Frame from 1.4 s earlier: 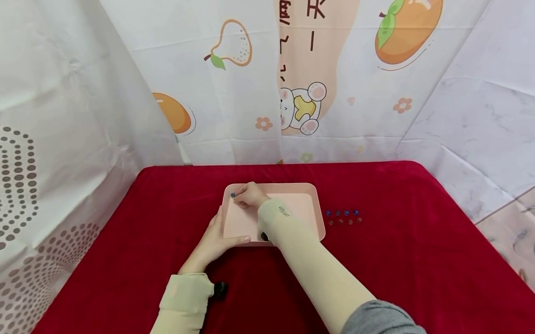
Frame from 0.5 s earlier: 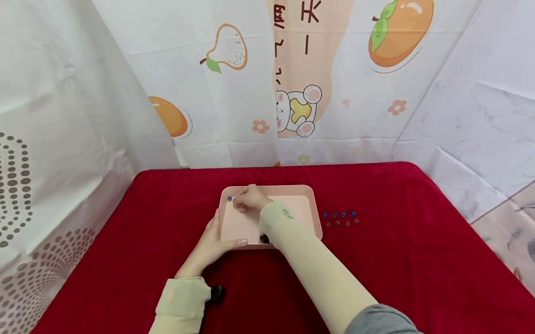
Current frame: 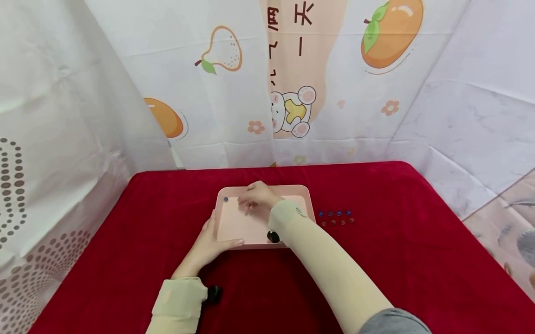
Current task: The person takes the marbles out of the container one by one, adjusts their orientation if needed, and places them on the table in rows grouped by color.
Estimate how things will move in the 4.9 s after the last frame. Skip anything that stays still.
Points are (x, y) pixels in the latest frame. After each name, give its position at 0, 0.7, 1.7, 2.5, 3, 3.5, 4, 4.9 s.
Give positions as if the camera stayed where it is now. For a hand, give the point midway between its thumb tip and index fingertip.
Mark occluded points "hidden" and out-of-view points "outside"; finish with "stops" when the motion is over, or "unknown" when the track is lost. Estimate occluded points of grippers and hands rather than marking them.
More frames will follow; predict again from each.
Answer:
greenish amber glass marble: (240, 202) (249, 201) (275, 206) (297, 214) (313, 207) (328, 205) (338, 201) (364, 202)
right hand: (235, 202) (245, 199) (271, 204) (297, 213) (313, 205) (328, 200) (338, 198) (366, 197)

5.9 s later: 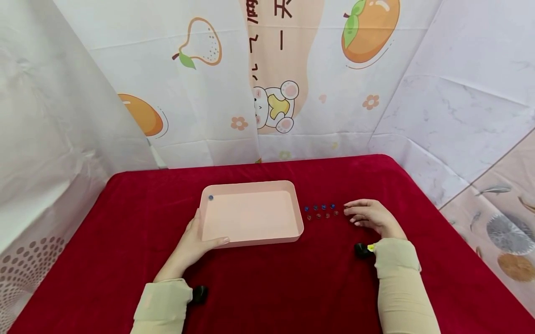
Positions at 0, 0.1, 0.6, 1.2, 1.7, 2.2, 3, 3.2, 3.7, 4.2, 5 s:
right hand: (345, 210) (344, 211) (343, 212) (342, 213) (343, 212) (341, 206) (323, 192) (320, 193) (306, 199) (268, 198) (205, 229)

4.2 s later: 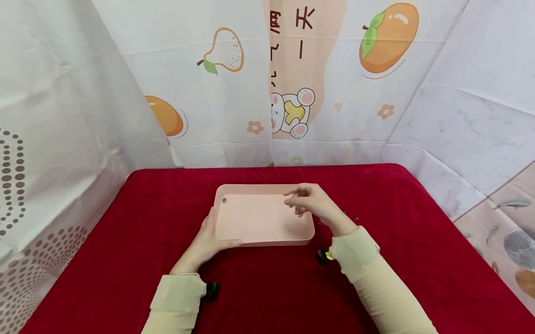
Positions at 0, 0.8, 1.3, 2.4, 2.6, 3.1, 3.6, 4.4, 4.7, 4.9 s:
right hand: (282, 200) (220, 227) (222, 226) (234, 238) (232, 240) (226, 242) (224, 244) (228, 243) (227, 239) (227, 232)

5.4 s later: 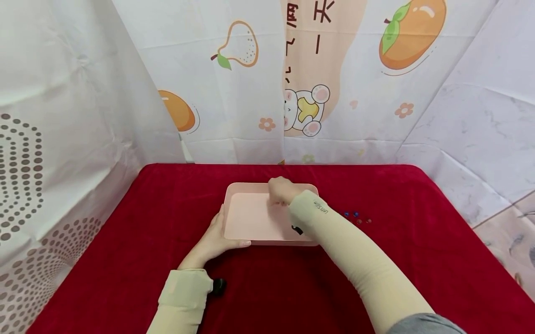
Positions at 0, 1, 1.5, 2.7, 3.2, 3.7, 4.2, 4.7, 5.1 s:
right hand: (272, 202) (299, 195) (297, 193) (295, 194) (294, 191) (310, 188) (335, 192) (351, 198) (359, 199)

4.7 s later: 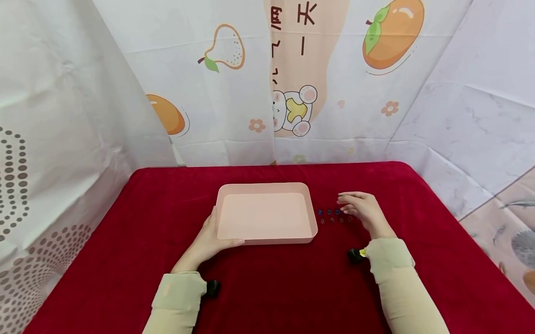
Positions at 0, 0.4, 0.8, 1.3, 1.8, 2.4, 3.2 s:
right hand: (340, 196) (348, 196) (356, 197) (359, 202) (358, 207) stops

